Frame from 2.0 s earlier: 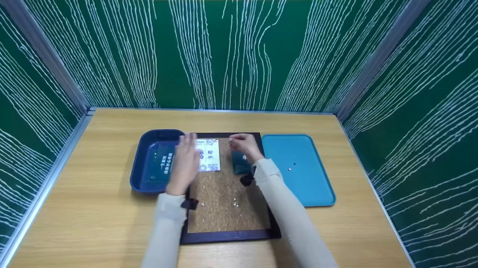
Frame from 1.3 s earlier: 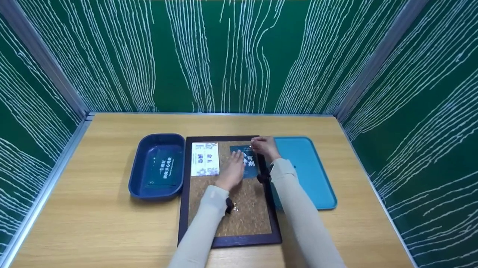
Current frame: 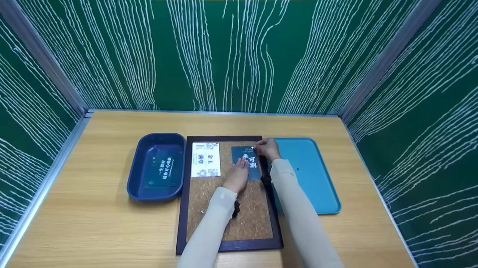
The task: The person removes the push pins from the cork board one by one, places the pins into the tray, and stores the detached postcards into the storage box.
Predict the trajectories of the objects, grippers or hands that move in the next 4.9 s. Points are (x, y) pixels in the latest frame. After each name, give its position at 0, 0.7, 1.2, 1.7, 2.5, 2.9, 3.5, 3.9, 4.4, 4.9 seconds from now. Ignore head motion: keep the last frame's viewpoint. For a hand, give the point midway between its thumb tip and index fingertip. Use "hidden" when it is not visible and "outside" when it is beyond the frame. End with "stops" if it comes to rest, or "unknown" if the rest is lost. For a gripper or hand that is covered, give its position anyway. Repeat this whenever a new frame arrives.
small metal push pin: (253, 148) (253, 148) (253, 148) (252, 148) (252, 148) (252, 147) (252, 146) (251, 145) (256, 143) (266, 142)
right hand: (265, 145) (262, 145) (261, 146) (261, 145) (259, 146) (261, 146) (260, 144) (259, 143) (264, 142) (274, 141)

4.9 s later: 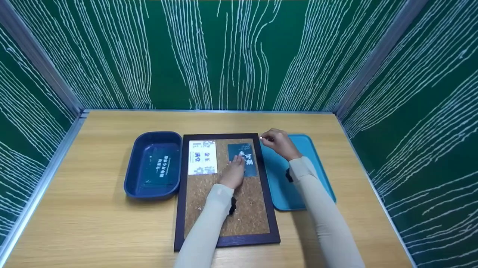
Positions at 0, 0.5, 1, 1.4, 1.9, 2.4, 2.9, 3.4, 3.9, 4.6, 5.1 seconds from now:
small metal push pin: (261, 138) (276, 139) (287, 145) (291, 146) (285, 150) stops
right hand: (270, 137) (284, 139) (296, 144) (299, 145) (299, 145) (297, 144) (290, 141) (277, 142) (268, 143) (267, 144) (264, 148)

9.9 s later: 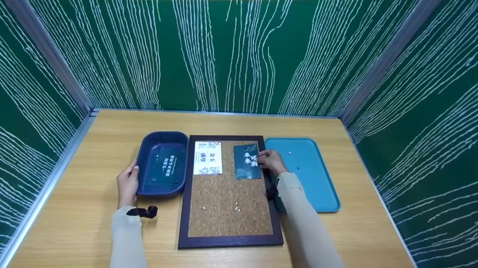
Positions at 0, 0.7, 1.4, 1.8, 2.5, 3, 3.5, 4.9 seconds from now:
dark teal postcard with large white characters: (247, 162) (247, 161) (249, 158) (246, 154) (225, 146) (202, 149) (185, 152) (166, 161)
right hand: (267, 156) (267, 156) (270, 152) (267, 147) (247, 141) (226, 142) (208, 145) (189, 154)

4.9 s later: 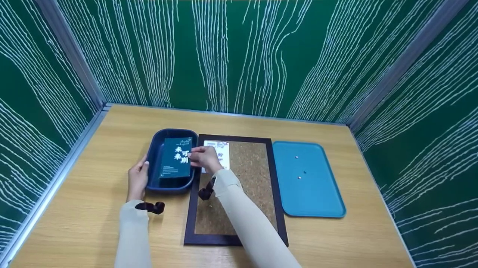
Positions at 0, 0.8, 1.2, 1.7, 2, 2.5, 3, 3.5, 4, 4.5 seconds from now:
left hand: (156, 156) (156, 156) (156, 156) (155, 156) (155, 155) (174, 145) (216, 142) (234, 148) (234, 152) (233, 156)
right hand: (198, 152) (199, 153) (201, 154) (208, 151) (215, 149) (228, 146) (242, 143) (246, 143) (243, 141) (241, 141)

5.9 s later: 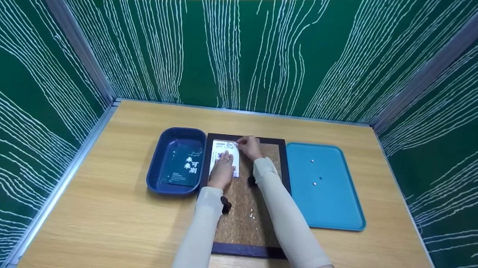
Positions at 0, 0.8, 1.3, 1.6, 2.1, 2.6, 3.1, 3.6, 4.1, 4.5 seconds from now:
small metal push pin: (238, 144) (238, 143) (238, 143) (238, 142) (237, 143) (239, 144) (245, 143) (258, 144) (277, 147) (293, 154)
right hand: (248, 143) (247, 143) (247, 143) (247, 142) (248, 142) (248, 143) (254, 142) (267, 142) (287, 147) (302, 152)

